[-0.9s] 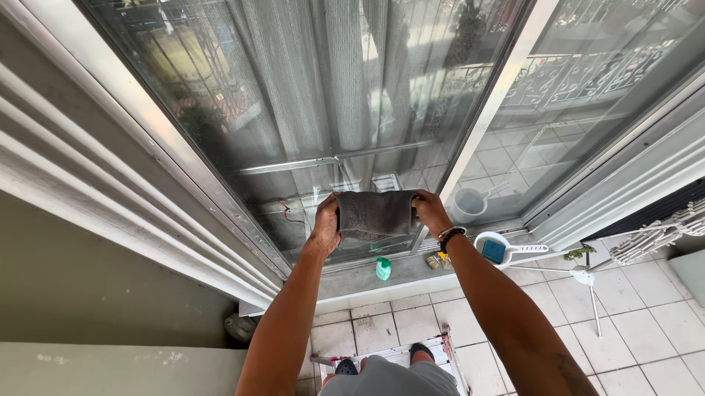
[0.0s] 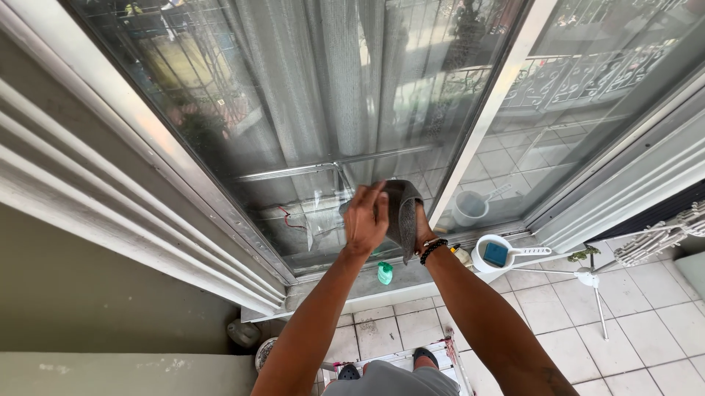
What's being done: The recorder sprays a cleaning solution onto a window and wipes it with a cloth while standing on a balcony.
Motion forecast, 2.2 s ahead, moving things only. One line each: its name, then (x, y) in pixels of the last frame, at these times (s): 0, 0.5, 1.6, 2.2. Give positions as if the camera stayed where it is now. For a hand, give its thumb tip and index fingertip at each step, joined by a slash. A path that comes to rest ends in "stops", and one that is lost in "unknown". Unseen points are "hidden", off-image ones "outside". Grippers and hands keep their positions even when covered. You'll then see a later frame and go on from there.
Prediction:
gray cleaning cloth: (401, 209) (390, 194) (412, 122) outside
left hand: (387, 196)/(384, 184) (392, 216)/(393, 204) (382, 132)/(385, 111) (331, 72)/(332, 37)
right hand: (403, 193)/(382, 196) (414, 186)/(388, 191) (397, 133)/(389, 127) (430, 6)/outside

